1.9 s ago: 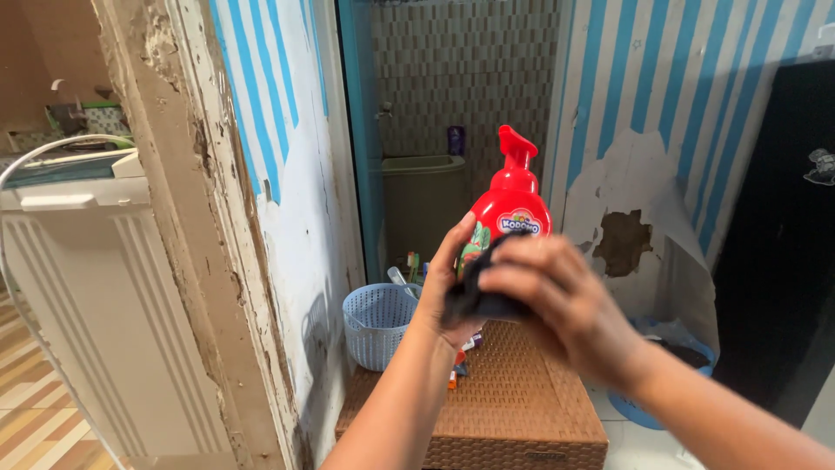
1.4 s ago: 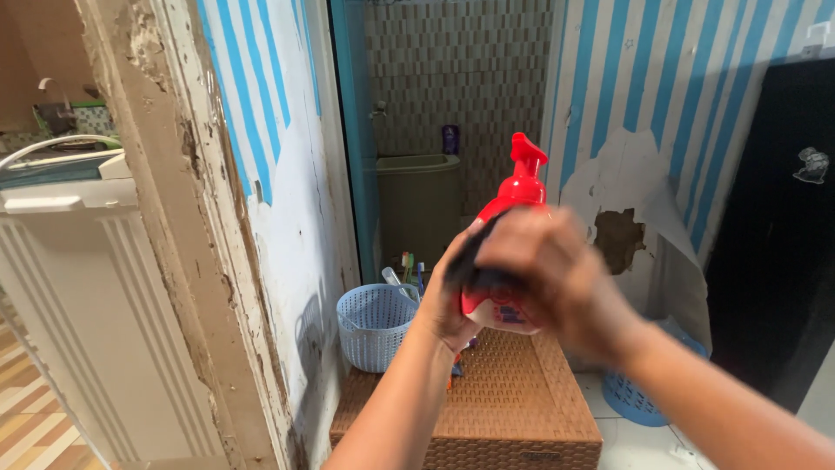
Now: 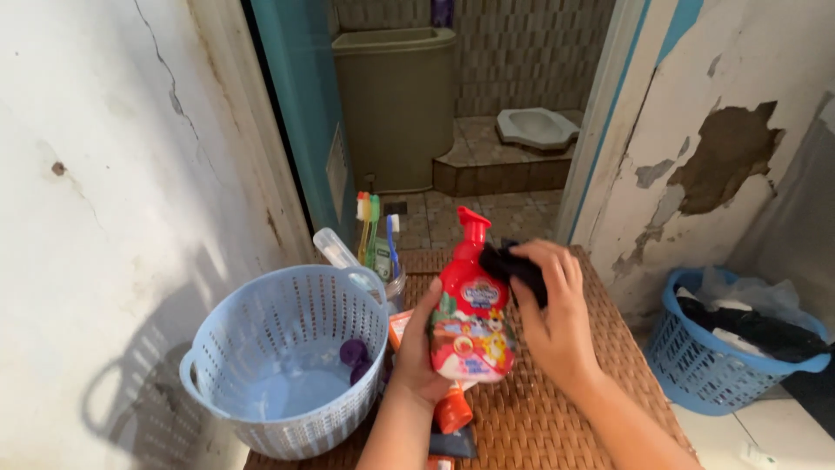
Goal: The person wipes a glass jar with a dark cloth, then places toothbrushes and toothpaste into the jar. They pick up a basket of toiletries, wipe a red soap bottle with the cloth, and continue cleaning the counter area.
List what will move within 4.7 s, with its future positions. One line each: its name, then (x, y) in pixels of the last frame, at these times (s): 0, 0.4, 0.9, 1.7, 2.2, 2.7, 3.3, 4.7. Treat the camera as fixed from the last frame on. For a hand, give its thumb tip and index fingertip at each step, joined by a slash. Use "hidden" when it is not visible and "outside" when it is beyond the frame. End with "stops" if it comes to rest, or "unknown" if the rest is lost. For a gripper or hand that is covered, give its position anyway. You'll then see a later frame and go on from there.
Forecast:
red pump soap bottle: (472, 311) (493, 305) (487, 338) (475, 329) (483, 308) (483, 301) (497, 322) (483, 301)
dark cloth: (514, 269) (516, 256) (517, 305) (514, 306) (477, 322) (451, 349) (521, 296) (459, 336)
left hand: (434, 285)/(472, 285) (449, 282)/(486, 281) (444, 314)/(486, 311) (426, 323)/(459, 311) (430, 307)/(475, 302) (425, 299)/(452, 296) (451, 309)/(480, 307) (429, 303)/(454, 301)
right hand: (516, 296)/(513, 265) (510, 277)/(505, 249) (517, 310)/(517, 282) (507, 315)/(503, 288) (503, 352)/(477, 317) (486, 372)/(448, 345) (520, 311)/(514, 280) (483, 358)/(463, 334)

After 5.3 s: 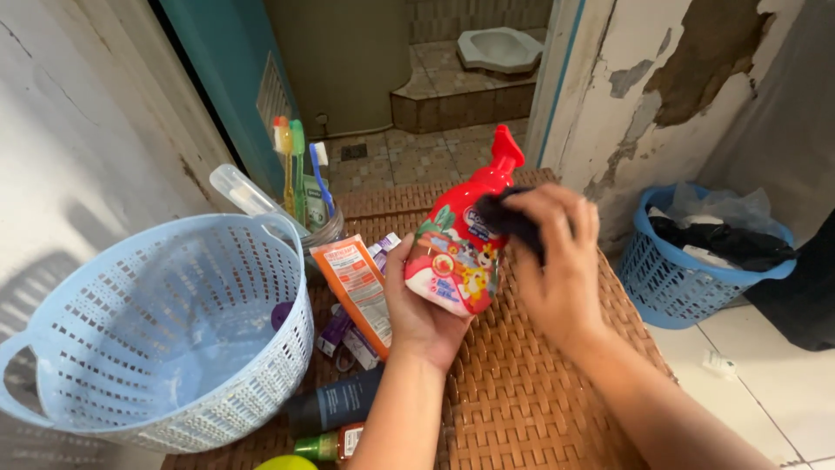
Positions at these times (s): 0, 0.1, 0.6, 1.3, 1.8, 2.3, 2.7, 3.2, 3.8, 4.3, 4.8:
red pump soap bottle: (462, 240) (456, 238) (464, 227) (469, 233) (478, 237) (474, 227) (459, 225) (463, 216) (484, 235) (478, 235) (465, 220)
dark cloth: (511, 221) (493, 229) (443, 272) (517, 218) (493, 240) (445, 278) (437, 281) (451, 272) (524, 217) (479, 250) (449, 268)
left hand: (405, 241)/(447, 228) (401, 238)/(445, 225) (403, 230)/(435, 224) (409, 240)/(449, 229) (428, 235)/(460, 228) (407, 234)/(439, 231) (399, 229)/(447, 220) (402, 233)/(449, 220) (434, 230)/(465, 225) (426, 230)/(455, 224) (402, 225)/(447, 217)
right hand: (517, 243)/(509, 201) (501, 252)/(492, 216) (476, 291)/(450, 261) (516, 224)/(515, 193) (498, 249)/(493, 215) (472, 299)/(448, 271) (463, 304)/(442, 271) (480, 285)/(455, 256) (523, 224)/(522, 189) (500, 264)/(485, 228) (463, 289)/(452, 254)

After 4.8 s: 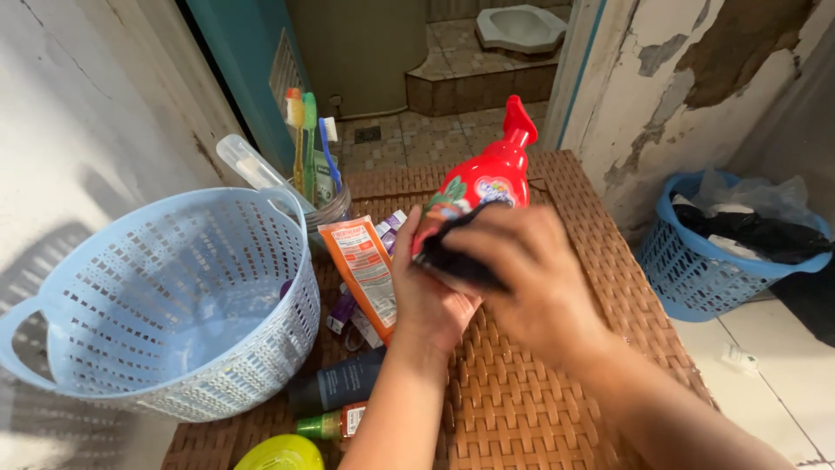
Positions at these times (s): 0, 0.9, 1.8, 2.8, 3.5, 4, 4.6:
red pump soap bottle: (478, 205) (487, 220) (481, 218) (477, 208) (477, 201) (483, 197) (497, 219)
dark cloth: (459, 253) (523, 205) (534, 204) (481, 248) (457, 263) (454, 267) (541, 198)
left hand: (412, 208)/(458, 201) (431, 219)/(476, 212) (421, 217)/(474, 206) (412, 219)/(456, 208) (408, 214)/(458, 205) (409, 210)/(466, 204) (433, 221)/(480, 212)
right hand: (474, 276)/(463, 238) (524, 212)/(520, 175) (531, 214)/(531, 176) (494, 256)/(484, 225) (476, 281)/(462, 247) (479, 298)/(441, 278) (541, 214)/(539, 167)

